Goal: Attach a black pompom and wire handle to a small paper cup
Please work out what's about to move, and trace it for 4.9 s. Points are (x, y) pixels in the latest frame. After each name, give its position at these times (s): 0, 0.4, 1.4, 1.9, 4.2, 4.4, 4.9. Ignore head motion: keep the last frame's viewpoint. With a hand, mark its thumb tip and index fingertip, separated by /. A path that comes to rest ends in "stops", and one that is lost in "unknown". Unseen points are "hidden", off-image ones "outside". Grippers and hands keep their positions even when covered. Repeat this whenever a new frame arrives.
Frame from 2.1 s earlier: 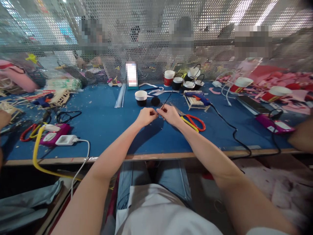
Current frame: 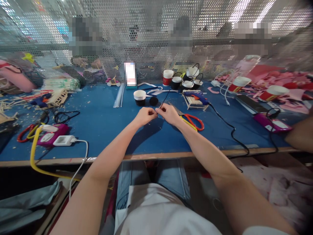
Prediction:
thin black wire handle: (163, 102) (164, 102) (160, 102) (153, 102) (143, 96) stops
blue hot glue gun: (199, 97) (199, 97) (199, 97) (199, 97) (196, 94) (199, 86) (170, 104)
left hand: (157, 116)/(156, 117) (154, 115)/(155, 115) (158, 115)/(155, 118) (156, 106)/(154, 108) (151, 104)/(150, 108) (148, 102)/(148, 106) (148, 102)/(147, 107)
right hand: (156, 109)/(161, 112) (157, 109)/(161, 113) (155, 109)/(160, 114) (155, 108)/(157, 112) (196, 99)/(201, 95) (198, 95)/(205, 90) (167, 110)/(166, 111)

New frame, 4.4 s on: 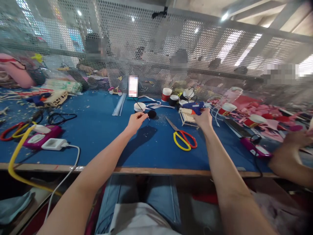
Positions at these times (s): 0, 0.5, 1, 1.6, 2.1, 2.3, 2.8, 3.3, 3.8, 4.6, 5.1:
blue hot glue gun: (194, 106) (167, 119) (166, 121) (166, 121) (165, 121) (165, 121) (165, 121) (166, 121) (166, 122) (167, 121) (186, 108)
right hand: (192, 114)/(199, 110) (165, 125)/(164, 126) (164, 126)/(165, 130) (164, 127)/(165, 130) (164, 128)/(166, 130) (164, 128)/(166, 131) (164, 127)/(167, 132) (164, 127)/(167, 132) (164, 128)/(167, 131) (164, 127)/(164, 131) (184, 112)/(185, 115)

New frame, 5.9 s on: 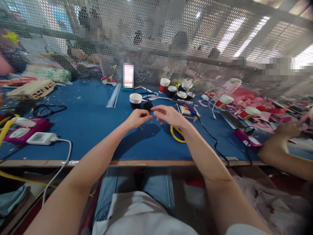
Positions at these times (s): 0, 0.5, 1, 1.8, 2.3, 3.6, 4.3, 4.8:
thin black wire handle: (149, 104) (156, 107) (166, 110) (168, 109) stops
left hand: (153, 117)/(149, 121) (154, 123)/(151, 126) (153, 117)/(152, 119) (154, 114)/(152, 116) (157, 117)/(155, 119) (156, 115)/(154, 116) stops
right hand: (156, 111)/(154, 111) (151, 119)/(155, 120) (158, 111)/(162, 113) (162, 109)/(165, 111) (164, 108)/(167, 110) (165, 107)/(168, 110) (162, 109)/(165, 112) (165, 107)/(168, 110)

